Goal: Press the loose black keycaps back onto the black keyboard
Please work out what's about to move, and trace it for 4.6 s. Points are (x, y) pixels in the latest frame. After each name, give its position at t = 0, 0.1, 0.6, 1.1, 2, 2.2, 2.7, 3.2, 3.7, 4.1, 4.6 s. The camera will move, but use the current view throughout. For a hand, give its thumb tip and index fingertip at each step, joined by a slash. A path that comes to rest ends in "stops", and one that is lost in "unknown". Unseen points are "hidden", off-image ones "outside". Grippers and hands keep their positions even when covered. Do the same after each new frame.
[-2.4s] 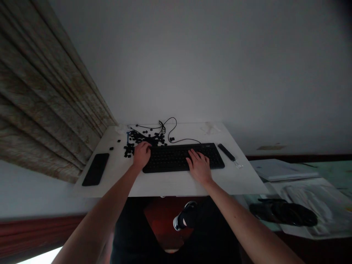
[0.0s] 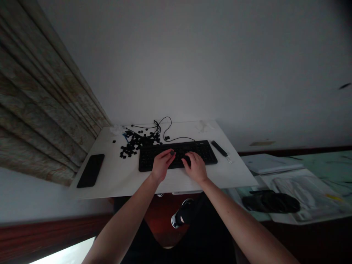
small black keycap: (172, 153) (177, 154) (183, 159) hidden hidden hidden hidden hidden hidden hidden hidden
small black keycap: hidden hidden hidden hidden hidden hidden hidden hidden hidden (129, 140) (167, 158)
left hand: (171, 154)/(171, 151) (176, 156)/(176, 153) (183, 164)/(183, 156) (147, 158)/(151, 155) (143, 154)/(145, 151) (124, 154)/(127, 152) (120, 149)/(125, 145) (131, 149)/(133, 146) (129, 149)/(133, 148) (129, 143)/(131, 139) (163, 158)/(161, 156)
right hand: (183, 160)/(184, 156) (183, 161)/(183, 156) (185, 161)/(183, 156) (184, 160)/(183, 155) (182, 160)/(182, 157) (182, 160)/(182, 157) (180, 159)/(182, 154) (166, 163)/(166, 159) (168, 164)/(168, 161) (168, 163)/(169, 160) (171, 163)/(169, 157)

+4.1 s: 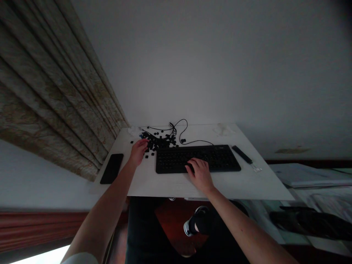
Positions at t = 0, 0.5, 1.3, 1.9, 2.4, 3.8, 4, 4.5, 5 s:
small black keycap: (147, 141) (186, 162) (191, 163) (222, 159) (221, 157) (207, 157) (206, 157) (179, 172) hidden
left hand: (148, 144)/(149, 141) (182, 161)/(179, 159) (156, 160)/(158, 159) (157, 161)/(159, 159) (174, 165)/(177, 163) (198, 167)/(201, 162) (199, 167)/(201, 159) (176, 174)/(179, 172) (158, 163)/(160, 163)
right hand: (187, 167)/(187, 164) (191, 167)/(188, 161) (191, 167)/(189, 161) (221, 159)/(223, 157) (221, 156)/(219, 156) (207, 158)/(207, 159) (205, 158)/(204, 160) (180, 170)/(179, 175) (184, 167)/(182, 167)

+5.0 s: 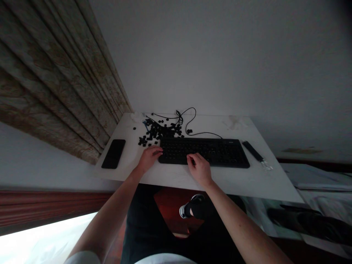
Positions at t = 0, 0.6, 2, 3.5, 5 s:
small black keycap: hidden hidden hidden (164, 149) (208, 151)
left hand: (162, 153)/(163, 152) (162, 152)/(165, 144) (163, 152)/(165, 152) (157, 148)/(158, 146) (162, 151)/(160, 147)
right hand: (189, 159)/(186, 159) (189, 158)/(187, 158) (189, 158)/(187, 159) (163, 151)/(164, 150) (206, 151)/(207, 154)

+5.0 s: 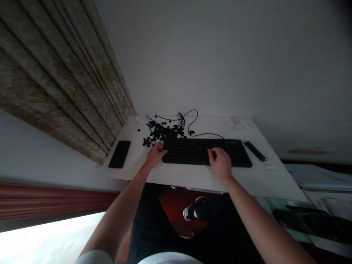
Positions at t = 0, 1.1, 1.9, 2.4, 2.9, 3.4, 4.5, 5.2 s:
right hand: (209, 151)/(209, 154) (170, 159)/(170, 156) (170, 157)/(170, 156) (171, 158)/(171, 159) (171, 158)/(171, 159) (172, 159)/(170, 159) (170, 158)/(170, 156) (170, 159)/(169, 156)

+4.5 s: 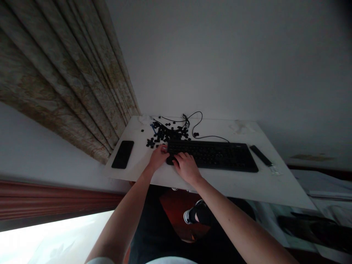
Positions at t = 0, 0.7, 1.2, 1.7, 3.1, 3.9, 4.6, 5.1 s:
small black keycap: hidden hidden hidden hidden (213, 161) (262, 169) (264, 166) (264, 166)
left hand: (167, 155)/(168, 148) (168, 155)/(168, 148) (156, 148)/(158, 145) (157, 142)/(158, 141) (190, 159)/(192, 151) (206, 171)/(212, 169) (213, 166)/(213, 162) (213, 166)/(213, 162)
right hand: (174, 161)/(174, 158) (174, 161)/(174, 158) (221, 154)/(221, 153) (223, 155)/(222, 155) (215, 164)/(212, 161) (264, 170)/(260, 167) (266, 169)/(265, 168) (268, 169)/(267, 169)

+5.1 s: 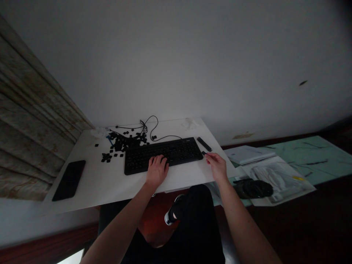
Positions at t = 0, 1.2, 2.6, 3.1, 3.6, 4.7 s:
small black keycap: (203, 153) (200, 148) (196, 146) hidden hidden hidden
left hand: (167, 164)/(167, 160) (180, 162)/(179, 155) (180, 161)/(179, 156) (185, 159)/(184, 153) (196, 155)/(195, 145) (180, 163)/(182, 156)
right hand: (205, 155)/(206, 155) (199, 148)/(202, 148) (195, 148)/(198, 148) (194, 146)/(199, 148) unknown

